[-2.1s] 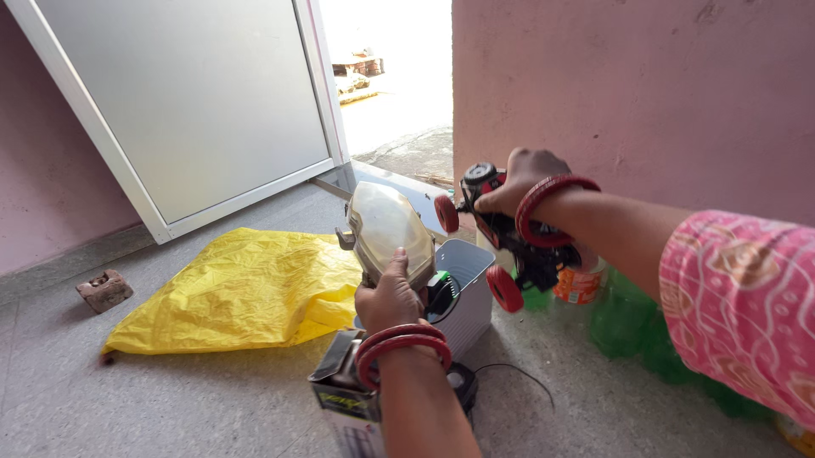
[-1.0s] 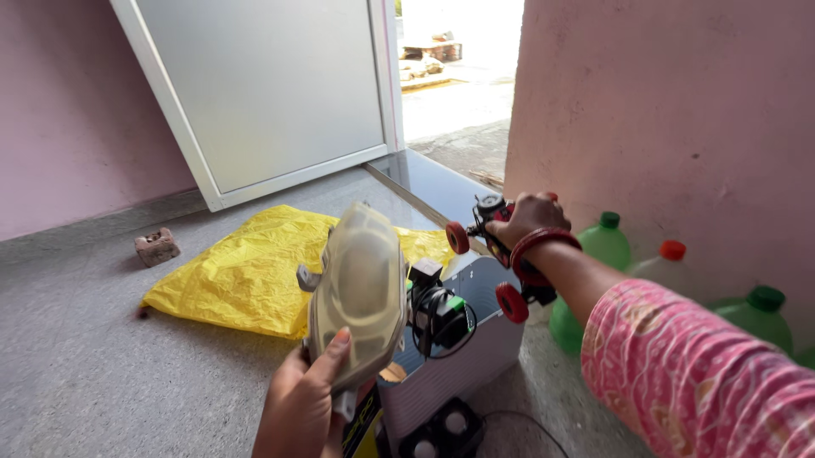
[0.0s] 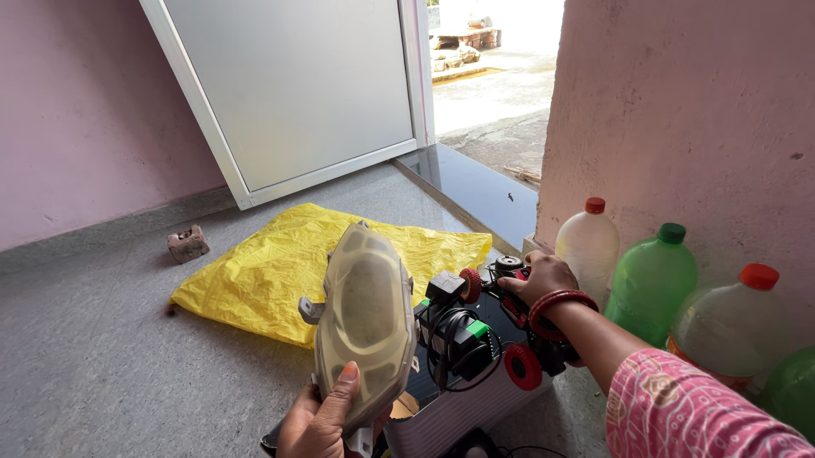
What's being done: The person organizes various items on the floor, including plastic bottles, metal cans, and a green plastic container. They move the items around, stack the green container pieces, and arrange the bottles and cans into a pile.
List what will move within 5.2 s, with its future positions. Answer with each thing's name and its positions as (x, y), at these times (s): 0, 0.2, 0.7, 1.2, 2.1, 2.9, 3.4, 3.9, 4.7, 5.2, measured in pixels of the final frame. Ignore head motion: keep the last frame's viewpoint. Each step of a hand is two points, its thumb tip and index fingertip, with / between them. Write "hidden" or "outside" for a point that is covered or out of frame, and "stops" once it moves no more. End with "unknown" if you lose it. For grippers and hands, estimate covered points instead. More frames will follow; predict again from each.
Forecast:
translucent speedometer housing: (364, 323) (363, 327) (372, 324) (377, 335) (317, 326) (322, 380) (363, 326) (407, 348) (402, 354) (402, 354)
black and yellow Pexpo box: (349, 443) (349, 443) (349, 443) (349, 443) (349, 443) (349, 443) (349, 443) (349, 443) (338, 438) (330, 437)
left hand: (344, 362)/(346, 359) (342, 365)/(344, 367) (356, 367)/(362, 357) (360, 376)/(369, 372) (287, 387)/(289, 367) (218, 434)/(263, 423) (376, 395)/(368, 376) outside/(287, 380) (324, 445)/(276, 374) (315, 446)/(280, 368)
right hand: (497, 284)/(529, 268) (499, 285)/(529, 265) (509, 306)/(532, 272) (479, 343)/(474, 303) (376, 310)/(390, 286) (383, 317)/(386, 312) (375, 341)/(390, 299) (405, 357)/(423, 313) (406, 359)/(427, 316) (404, 356)/(436, 311)

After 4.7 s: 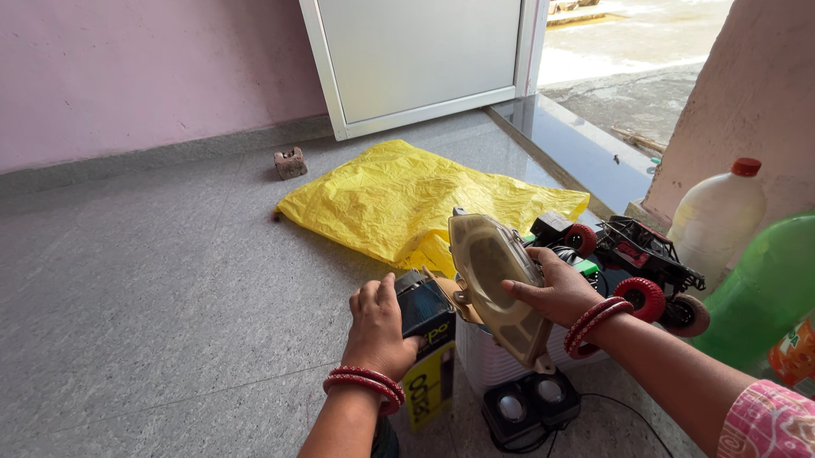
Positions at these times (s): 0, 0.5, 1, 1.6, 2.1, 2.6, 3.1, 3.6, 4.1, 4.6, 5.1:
toy car with red wheels: (639, 268) (639, 268) (639, 268) (639, 268) (639, 268) (639, 268) (639, 268) (639, 268) (633, 260) (626, 262) (635, 230)
translucent speedometer housing: (497, 282) (497, 283) (493, 273) (481, 277) (480, 276) (478, 275) (476, 278) (478, 278) (493, 283) (482, 270) (482, 271)
black and yellow Pexpo box: (424, 343) (418, 340) (409, 335) (399, 339) (396, 338) (390, 339) (398, 327) (391, 331) (383, 321) stops
left hand: (421, 341)/(386, 274) (413, 340)/(389, 270) (401, 336)/(381, 272) (394, 339)/(373, 271) (397, 340)/(362, 268) (393, 335)/(347, 275) (394, 326)/(368, 265) (395, 332)/(341, 269) (521, 317)/(481, 233) (582, 355)/(544, 275) (580, 354)/(543, 271)
right hand: (504, 285)/(525, 254) (499, 284)/(535, 250) (488, 349)/(505, 255) (477, 341)/(500, 258) (472, 354)/(493, 264) (472, 352)/(486, 266) (483, 356)/(489, 270) (482, 344)/(487, 266) (632, 240)/(691, 207) (630, 272)/(658, 263) (634, 249)/(699, 225)

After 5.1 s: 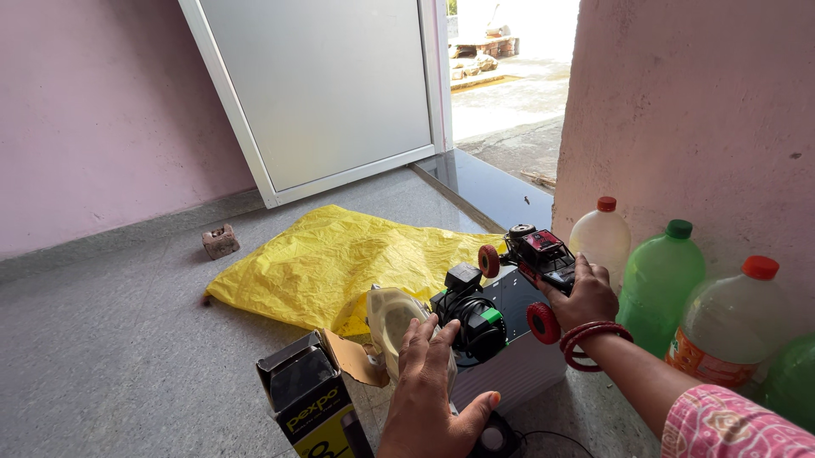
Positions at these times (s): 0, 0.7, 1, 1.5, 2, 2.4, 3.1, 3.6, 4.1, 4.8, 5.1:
toy car with red wheels: (537, 267) (527, 280) (532, 292) (535, 293) (548, 302) stops
left hand: (493, 399)/(451, 324) (481, 405)/(441, 329) (481, 405)/(444, 327) (480, 406)/(443, 328) (452, 400)/(412, 325) (371, 385)/(337, 317) (302, 434)/(247, 386) (317, 436)/(268, 386) (329, 436)/(284, 382) outside outside
right hand: (540, 284)/(586, 256) (525, 302)/(559, 265) (527, 308)/(564, 275) (526, 308)/(569, 277) (467, 305)/(499, 250) (435, 327)/(450, 273) (343, 414)/(330, 345) (339, 394)/(334, 363) (351, 405)/(355, 363) outside outside

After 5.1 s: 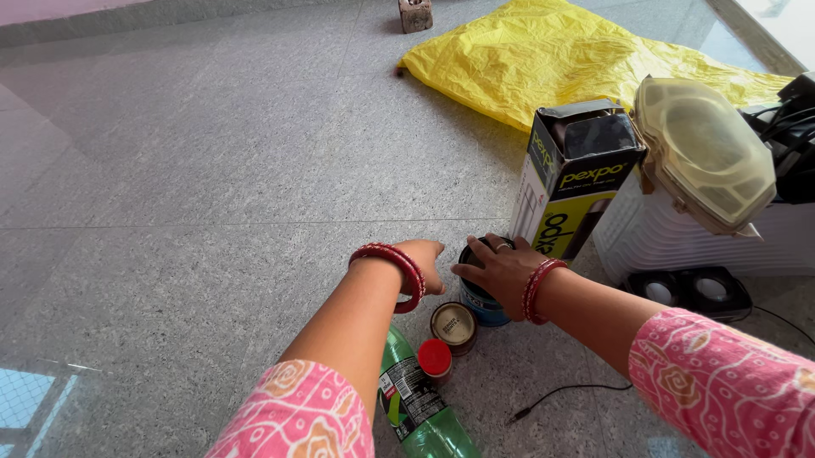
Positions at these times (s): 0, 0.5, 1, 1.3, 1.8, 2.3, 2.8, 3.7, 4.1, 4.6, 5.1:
blue paint can: (486, 285) (483, 236) (488, 231) stops
small brown tin: (453, 327) (453, 327) (453, 337) (446, 315) (437, 282) (441, 261) stops
small red-capped jar: (434, 360) (434, 360) (434, 361) (424, 342) (410, 312) (396, 284) (409, 271) (404, 259) (395, 256) stops
green Mountain Dew bottle: (415, 402) (415, 402) (415, 402) (415, 402) (415, 402) (415, 402) (455, 356) (505, 316) (558, 256) (569, 266) (494, 322)
left hand: (434, 291)/(436, 249) (420, 310)/(419, 265) (434, 356)/(423, 325) (434, 366)/(433, 344) (412, 340)/(413, 326) (389, 288)/(384, 271) (399, 277)/(398, 258) (401, 276)/(385, 227) (448, 149)/(455, 168) (545, 187)/(532, 189) (487, 267)/(457, 254)
right hand: (519, 307)/(454, 267) (496, 250)/(463, 231) (461, 356)/(433, 317) (445, 331)/(428, 312) (453, 308)/(450, 297) (461, 298)/(451, 277) (423, 363)/(431, 304) (514, 361)/(494, 277) (531, 286)/(551, 185) (550, 316)/(554, 237) (483, 315)/(461, 266)

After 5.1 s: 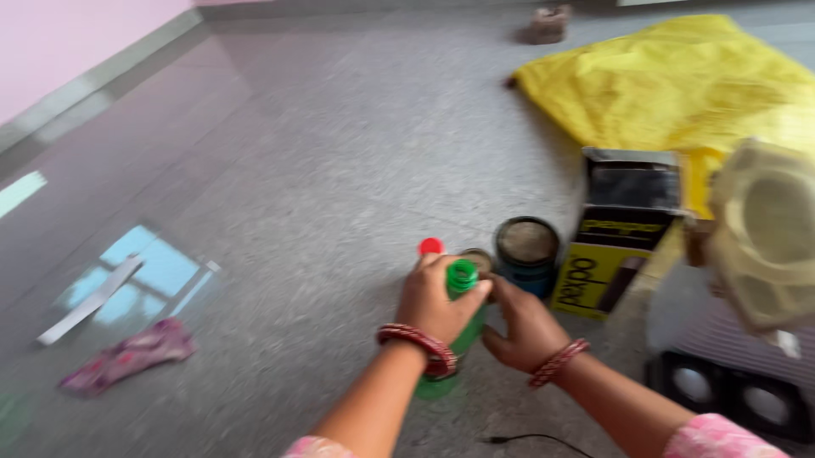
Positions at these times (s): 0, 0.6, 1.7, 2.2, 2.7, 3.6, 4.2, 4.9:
green Mountain Dew bottle: (452, 328) (405, 306) outside (19, 351) outside outside outside outside
left hand: (491, 286)/(471, 266) (454, 310)/(457, 235) (77, 361)/(91, 331) outside outside outside outside outside
right hand: (482, 331)/(478, 280) (447, 323)/(470, 230) (65, 382)/(66, 318) (74, 384)/(16, 374) outside outside outside (83, 409)/(63, 391)

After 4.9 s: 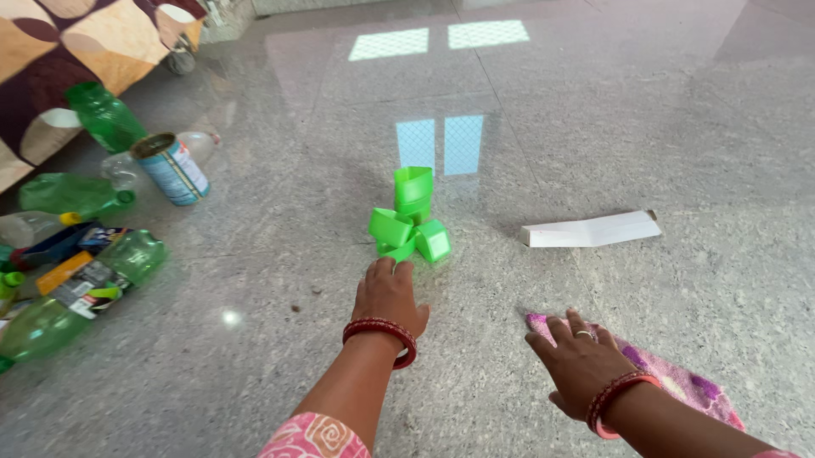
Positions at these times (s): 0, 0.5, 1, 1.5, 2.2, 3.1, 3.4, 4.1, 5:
green plastic container pieces: (410, 219) (410, 219) (417, 213) (418, 219) (468, 287) (509, 369) (489, 383) (573, 452) outside
left hand: (426, 309)/(403, 264) (442, 236)/(423, 186) (427, 219)/(399, 181) (415, 202)/(398, 206) (464, 287)/(444, 292) (502, 392)/(489, 327) (493, 408)/(445, 339) outside/(530, 410) outside
right hand: (556, 399)/(533, 338) (582, 396)/(540, 346) (558, 382)/(536, 354) (591, 398)/(536, 353) (594, 396)/(533, 352) (553, 329)/(542, 293) (511, 371)/(479, 317) (600, 439)/(566, 399) outside

